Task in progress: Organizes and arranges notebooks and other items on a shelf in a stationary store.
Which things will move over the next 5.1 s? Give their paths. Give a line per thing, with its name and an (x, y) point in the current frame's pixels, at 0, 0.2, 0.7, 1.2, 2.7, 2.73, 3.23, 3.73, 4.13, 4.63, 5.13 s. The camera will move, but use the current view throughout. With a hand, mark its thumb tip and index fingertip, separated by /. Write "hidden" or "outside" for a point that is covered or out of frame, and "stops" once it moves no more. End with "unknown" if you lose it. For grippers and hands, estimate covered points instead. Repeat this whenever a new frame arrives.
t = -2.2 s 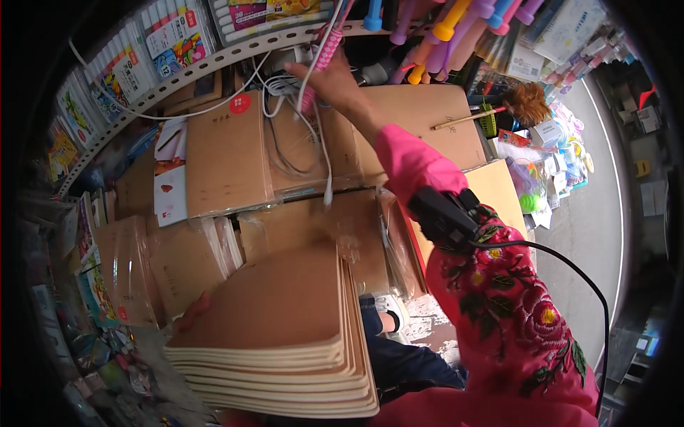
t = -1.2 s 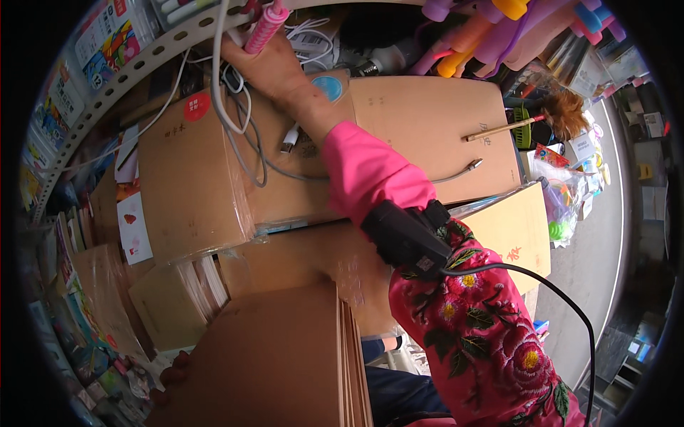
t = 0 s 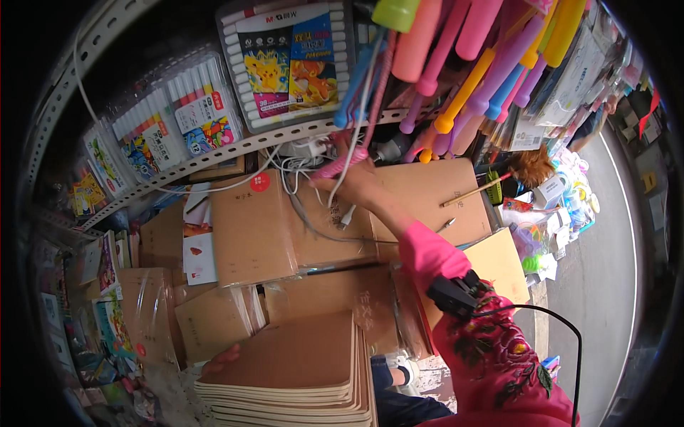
thick stack of brown notebooks: (291, 368) hidden hidden hidden (288, 346) (289, 348) (299, 352) (294, 356) (284, 349) stops
white and grey charging cables: (310, 192) (318, 190) (323, 190) (320, 187) (321, 199) (317, 197) (298, 156) (302, 157) (332, 193) stops
small feather duster: (517, 173) (517, 173) (517, 173) (517, 173) (517, 173) (517, 173) (517, 173) (517, 173) (518, 167) (569, 172) (555, 176)
right hand: (315, 179)/(328, 148) (337, 183)/(353, 167) (340, 187)/(361, 169) (341, 188)/(361, 174) (379, 210)/(379, 211) (368, 203)/(367, 205) (307, 127)/(305, 121) (312, 174)/(307, 160) (446, 211)/(443, 192) (533, 211)/(531, 205) (461, 275)/(465, 230)

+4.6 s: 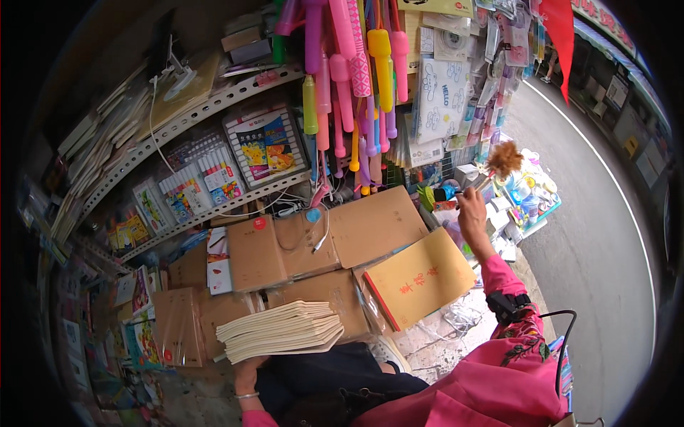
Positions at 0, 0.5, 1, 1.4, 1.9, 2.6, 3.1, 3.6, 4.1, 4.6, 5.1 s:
thick stack of brown notebooks: (280, 331) (279, 329) (277, 333) (273, 321) (359, 270) (410, 221) stops
left hand: (268, 356)/(257, 339) (264, 353)/(254, 335) (273, 359)/(257, 335) (269, 350)/(258, 331) (269, 256)/(265, 238) (338, 251)/(338, 246) (335, 247)/(333, 240) (333, 245)/(332, 239) (330, 243)/(329, 243) (333, 245)/(332, 242) (337, 265)/(334, 264)
right hand: (462, 207)/(459, 202) (399, 261)/(391, 228) (323, 352)/(308, 283) (313, 340)/(304, 299) (408, 258)/(392, 252) (444, 221)/(437, 219) (447, 224)/(442, 222) stops

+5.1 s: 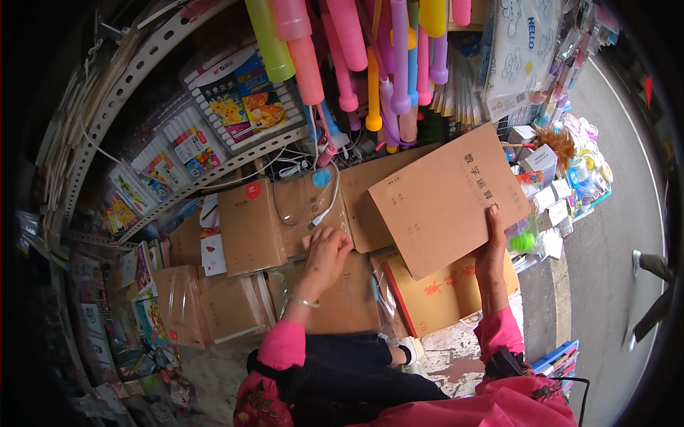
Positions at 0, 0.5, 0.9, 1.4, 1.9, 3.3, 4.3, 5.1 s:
thick stack of brown notebooks: (448, 200) (447, 199) (447, 200) (447, 197) (447, 195) (339, 310) stops
few brown kraft notebooks: (361, 205) (361, 205) (361, 205) (361, 205) (361, 205) (409, 185) (488, 283) (430, 193)
left hand: (349, 246)/(346, 244) (353, 221)/(351, 217) (352, 221)/(350, 220) (384, 382)/(369, 355) (292, 314)/(310, 308) (300, 320)/(315, 310) stops
right hand: (495, 210)/(489, 203) (495, 210)/(487, 203) (496, 209)/(486, 202) (495, 206)/(481, 199) (491, 203)/(478, 196) (447, 168)/(460, 166) (504, 322)/(500, 310) (492, 172)/(482, 173)

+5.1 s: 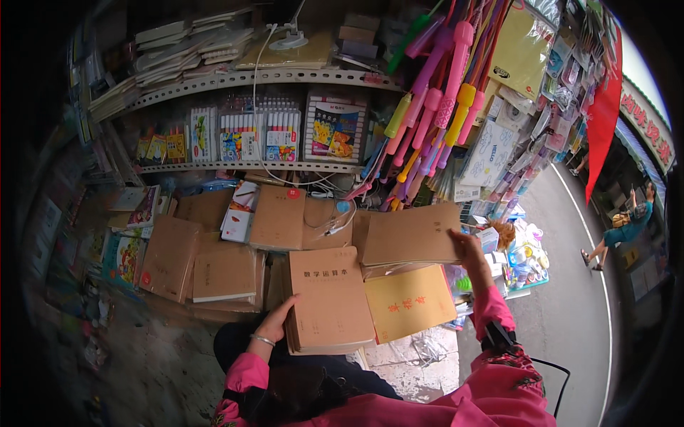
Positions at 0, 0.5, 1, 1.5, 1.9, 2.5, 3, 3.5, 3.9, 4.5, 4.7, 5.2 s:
thick stack of brown notebooks: (329, 300) (327, 301) (327, 301) (320, 304) (341, 301) (412, 234) (406, 231) (406, 231) (397, 228) stops
few brown kraft notebooks: (411, 236) (395, 236) (393, 236) (399, 234) (399, 234) (399, 234) hidden hidden hidden hidden hidden hidden
yellow notepads with red binding: (409, 303) (409, 303) (409, 303) (409, 303) (409, 303) (409, 303) (409, 303) (409, 303) (409, 303) (406, 304) (402, 308) (349, 306)
left hand: (297, 295)/(306, 296) (295, 297)/(303, 300) (293, 297)/(301, 300) (289, 298)/(298, 298) (304, 284)/(314, 283) (306, 236)/(311, 233) (309, 310)/(312, 309) (313, 308)/(318, 308) (354, 266)/(356, 263) (371, 313)/(360, 305) (373, 313)/(368, 305) (294, 304)/(297, 290)
right hand: (453, 231)/(446, 232) (423, 238)/(424, 238) (423, 236)/(424, 233) (370, 288)/(378, 280) (385, 302)/(361, 298) (415, 245)/(416, 244) (408, 241)/(404, 242) (451, 239)/(442, 245) (444, 237)/(439, 240) (439, 308)/(450, 298) (436, 317)/(447, 306) (385, 339)/(384, 317)

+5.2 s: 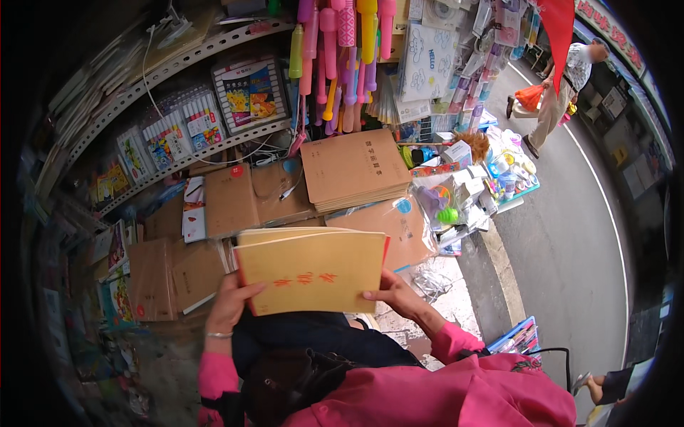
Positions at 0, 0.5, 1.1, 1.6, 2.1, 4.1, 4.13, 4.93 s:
yellow notepads with red binding: (311, 272) (245, 357) (224, 352) (226, 369) (177, 356) (212, 262) (212, 262) (204, 264)
wrapped brown notebook pack with red sticker: (152, 280) (152, 280) (152, 280) (152, 280) (152, 280) (385, 233) (384, 233) (375, 235)
left hand: (261, 286)/(261, 269) (224, 381)/(211, 367) (225, 383)/(227, 373) (234, 395)/(236, 382) (181, 371)/(178, 356) (357, 272)/(334, 252) (358, 272)/(336, 252) (252, 267)/(237, 252)
right hand: (366, 294)/(360, 269) (324, 324)/(309, 309) (302, 305)/(303, 298) (244, 323)/(240, 317) (210, 312)/(211, 315) (429, 230)/(433, 221) (430, 231)/(433, 222) (381, 230)/(384, 216)

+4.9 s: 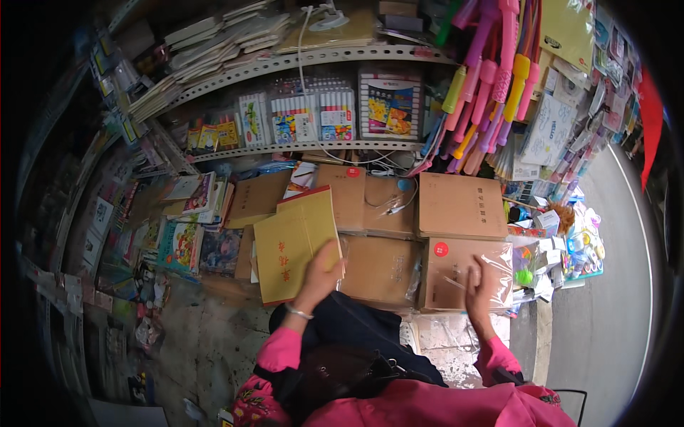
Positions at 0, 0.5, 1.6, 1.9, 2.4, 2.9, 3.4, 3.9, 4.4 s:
yellow notepads with red binding: (297, 246) (303, 248) (300, 264) (298, 254) (275, 262) (272, 240) (255, 273) (284, 325) (286, 312)
wrapped brown notebook pack with red sticker: (468, 274) (454, 280) (454, 280) (454, 280) hidden hidden hidden hidden hidden
thin stack of tan notebooks: (254, 262) (254, 262) (256, 284) (268, 281) (284, 285) (281, 269) (266, 273) (249, 277) (249, 277)
left hand: (343, 265)/(332, 246) (281, 283)/(274, 282) (294, 285)/(284, 280) (281, 283)/(274, 284) (287, 286)/(280, 284) (275, 277)/(264, 272) (253, 298)/(219, 275) (266, 324)/(258, 306) (275, 345)/(276, 327)
right hand: (469, 272)/(475, 259) (361, 219)/(357, 229) (330, 259)/(330, 254) (315, 228)/(312, 220) (310, 243)/(307, 227) (313, 232)/(309, 218) (303, 257)/(292, 245) (317, 296)/(298, 281) (342, 297)/(331, 285)

